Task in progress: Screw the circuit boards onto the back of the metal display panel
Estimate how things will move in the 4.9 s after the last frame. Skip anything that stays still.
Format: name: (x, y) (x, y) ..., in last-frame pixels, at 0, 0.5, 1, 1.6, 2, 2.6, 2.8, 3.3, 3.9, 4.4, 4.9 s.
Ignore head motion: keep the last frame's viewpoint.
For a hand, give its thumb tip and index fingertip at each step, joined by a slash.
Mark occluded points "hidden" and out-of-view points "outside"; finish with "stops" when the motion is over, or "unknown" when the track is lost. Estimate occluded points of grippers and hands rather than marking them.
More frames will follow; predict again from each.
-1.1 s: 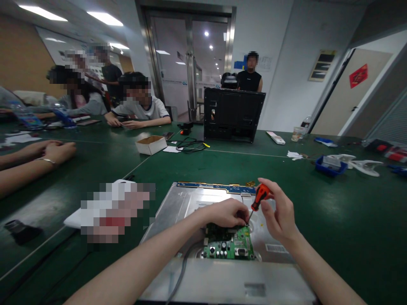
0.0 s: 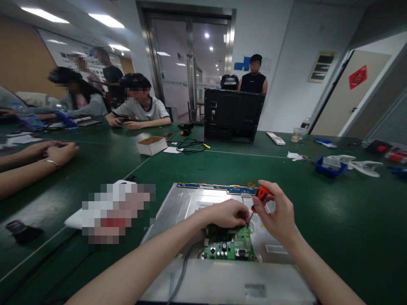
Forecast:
right hand: (256, 196)/(256, 184) (258, 198)/(259, 184) (264, 199)/(258, 184) (258, 197)/(258, 186) (261, 197)/(258, 183) (262, 198)/(258, 183) (260, 198)/(258, 183) (261, 199)/(257, 182) (257, 199)/(256, 183) (254, 198)/(256, 185) (259, 198)/(257, 181)

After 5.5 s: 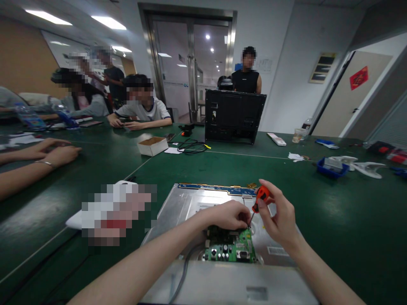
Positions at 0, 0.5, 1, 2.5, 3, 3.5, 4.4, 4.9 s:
left hand: (243, 228)/(246, 229) (242, 228)/(247, 228) (243, 227)/(248, 228) (244, 228)/(247, 230) (240, 223)/(246, 230) stops

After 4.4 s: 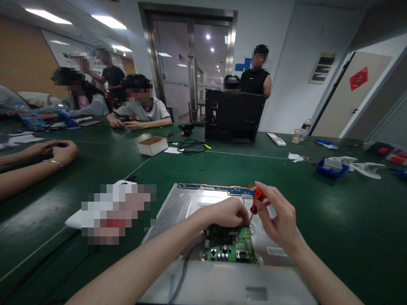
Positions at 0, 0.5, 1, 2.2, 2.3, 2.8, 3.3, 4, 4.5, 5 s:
right hand: (258, 200)/(253, 183) (256, 201)/(256, 186) (254, 200)/(257, 188) (258, 200)/(258, 186) (255, 200)/(257, 187) (258, 200)/(257, 186) (258, 201)/(258, 187) (254, 202)/(259, 187) (255, 201)/(262, 190) (255, 201)/(264, 191)

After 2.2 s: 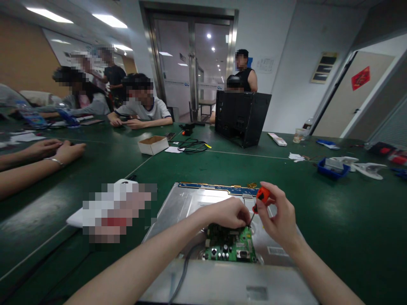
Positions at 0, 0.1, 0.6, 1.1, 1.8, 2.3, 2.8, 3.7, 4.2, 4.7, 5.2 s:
right hand: (259, 199)/(258, 185) (256, 200)/(258, 187) (259, 199)/(258, 185) (259, 201)/(259, 186) (255, 201)/(260, 186) (255, 200)/(263, 190) (256, 200)/(265, 191) (262, 202)/(262, 190) (254, 201)/(258, 190) (254, 199)/(261, 189) (255, 199)/(257, 188)

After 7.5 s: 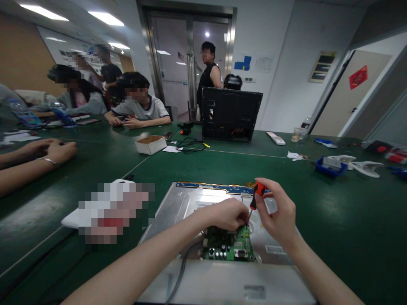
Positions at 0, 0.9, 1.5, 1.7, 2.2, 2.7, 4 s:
orange and black screwdriver: (255, 199) (262, 204) (256, 199) (261, 202) (256, 199) (262, 203) (261, 202)
right hand: (257, 195)/(256, 182) (254, 199)/(263, 188) (259, 196)/(259, 185) (256, 195)/(267, 189) (263, 193)/(260, 182) (256, 197)/(269, 189) (256, 196)/(264, 187)

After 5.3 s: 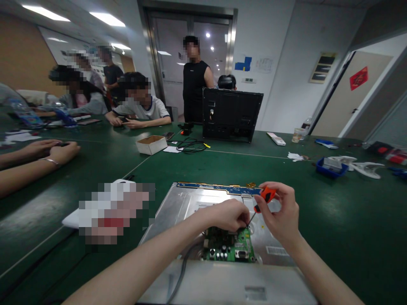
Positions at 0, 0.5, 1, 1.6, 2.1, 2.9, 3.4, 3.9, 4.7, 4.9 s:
right hand: (257, 195)/(265, 187) (264, 195)/(257, 184) (259, 200)/(265, 189) (257, 199)/(266, 190) (261, 198)/(260, 186) (259, 198)/(263, 184) (261, 198)/(260, 184) (263, 197)/(259, 185) (263, 197)/(262, 185) (258, 199)/(270, 192)

